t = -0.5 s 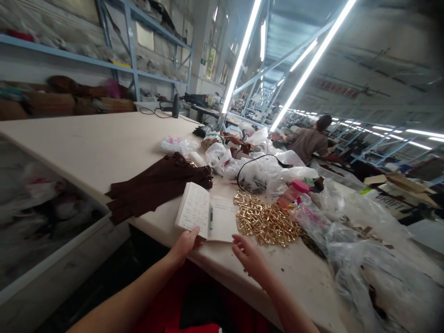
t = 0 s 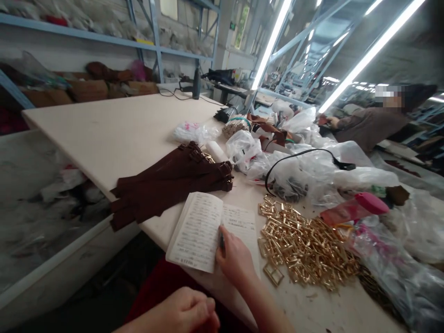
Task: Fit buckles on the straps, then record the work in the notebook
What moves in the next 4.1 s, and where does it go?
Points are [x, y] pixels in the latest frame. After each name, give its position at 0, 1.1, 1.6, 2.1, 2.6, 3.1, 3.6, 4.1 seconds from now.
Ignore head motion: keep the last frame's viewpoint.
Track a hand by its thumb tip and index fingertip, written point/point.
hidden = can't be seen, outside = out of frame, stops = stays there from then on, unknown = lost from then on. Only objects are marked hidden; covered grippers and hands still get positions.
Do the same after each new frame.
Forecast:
dark pen: [222, 240] [248, 239] [294, 244] [274, 243] [238, 227] stops
left hand: [215, 284]/[219, 314] [235, 247]/[229, 248] [217, 234]/[219, 235] [225, 245]/[224, 240] [223, 241]/[223, 240] stops
right hand: [222, 246]/[221, 227] [240, 238]/[235, 241] [284, 236]/[282, 232] [260, 235]/[258, 233] [230, 225]/[229, 227] stops

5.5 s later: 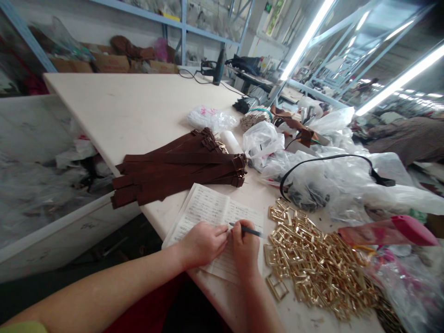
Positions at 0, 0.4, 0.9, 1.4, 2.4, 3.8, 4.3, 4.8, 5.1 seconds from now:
dark pen: [248, 230] [247, 229] [248, 230] [257, 230] [246, 235] stops
right hand: [238, 224]/[236, 227] [238, 223]/[236, 226] [239, 223]/[237, 226] [247, 222]/[244, 227] [236, 229]/[233, 232] stops

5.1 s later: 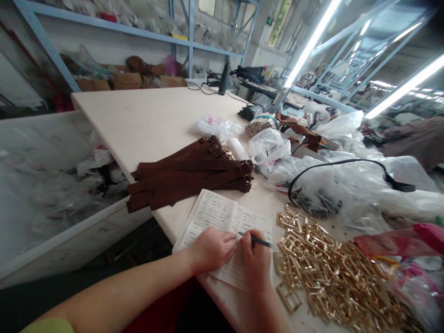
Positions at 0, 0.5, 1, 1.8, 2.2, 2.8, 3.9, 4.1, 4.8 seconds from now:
dark pen: [258, 240] [264, 242] [268, 247] stops
right hand: [247, 234]/[246, 237] [253, 233]/[252, 238] [254, 240]/[254, 242] stops

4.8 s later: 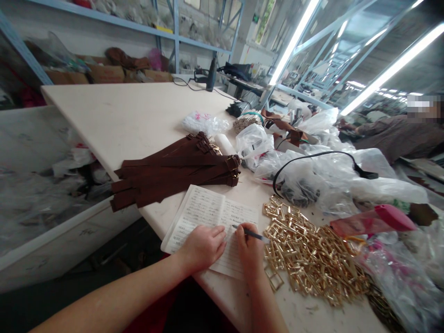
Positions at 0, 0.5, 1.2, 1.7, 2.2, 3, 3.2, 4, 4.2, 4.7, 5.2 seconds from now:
dark pen: [250, 233] [254, 234] [254, 234] [260, 239] [214, 270] [216, 271] [218, 270] [218, 269] [219, 269] stops
left hand: [224, 243]/[227, 235] [225, 243]/[227, 236] [225, 243]/[227, 236] [209, 245]/[216, 237] [166, 231]/[169, 222] [182, 230]/[178, 234] [183, 228]/[181, 232] [186, 228]/[188, 229] [186, 228]/[189, 229] [186, 227]/[190, 229] [201, 244]/[203, 230]
right hand: [240, 228]/[239, 230] [243, 228]/[241, 231] [243, 228]/[241, 231] [252, 231]/[248, 228] [205, 271]/[207, 248] [208, 271]/[208, 249] [210, 270]/[210, 248] [211, 269]/[211, 247] [211, 269]/[211, 247] [212, 269]/[211, 247] [203, 278]/[218, 244]

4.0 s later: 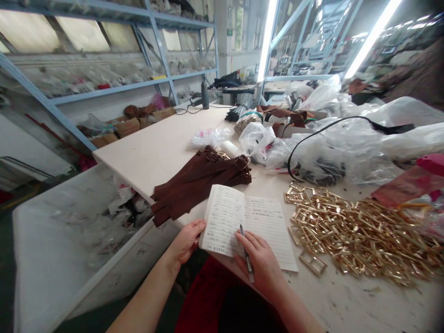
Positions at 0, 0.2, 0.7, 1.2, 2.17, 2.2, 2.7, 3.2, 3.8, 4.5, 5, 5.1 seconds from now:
dark pen: [246, 253] [246, 252] [247, 252] [249, 251] [304, 252] [304, 253] [304, 252] [303, 252] [304, 253] stops
left hand: [210, 223]/[213, 225] [210, 223]/[214, 224] [210, 222]/[215, 224] [224, 231]/[224, 222] [212, 221]/[220, 223] [212, 221]/[219, 223] [209, 219]/[216, 221] [208, 219]/[217, 221] [209, 219]/[217, 221] stops
right hand: [240, 254]/[235, 235] [240, 254]/[235, 235] [241, 253]/[235, 235] [235, 262]/[240, 231] [288, 244]/[296, 229] [288, 243]/[296, 229] [287, 242]/[295, 228] [287, 243]/[295, 228] stops

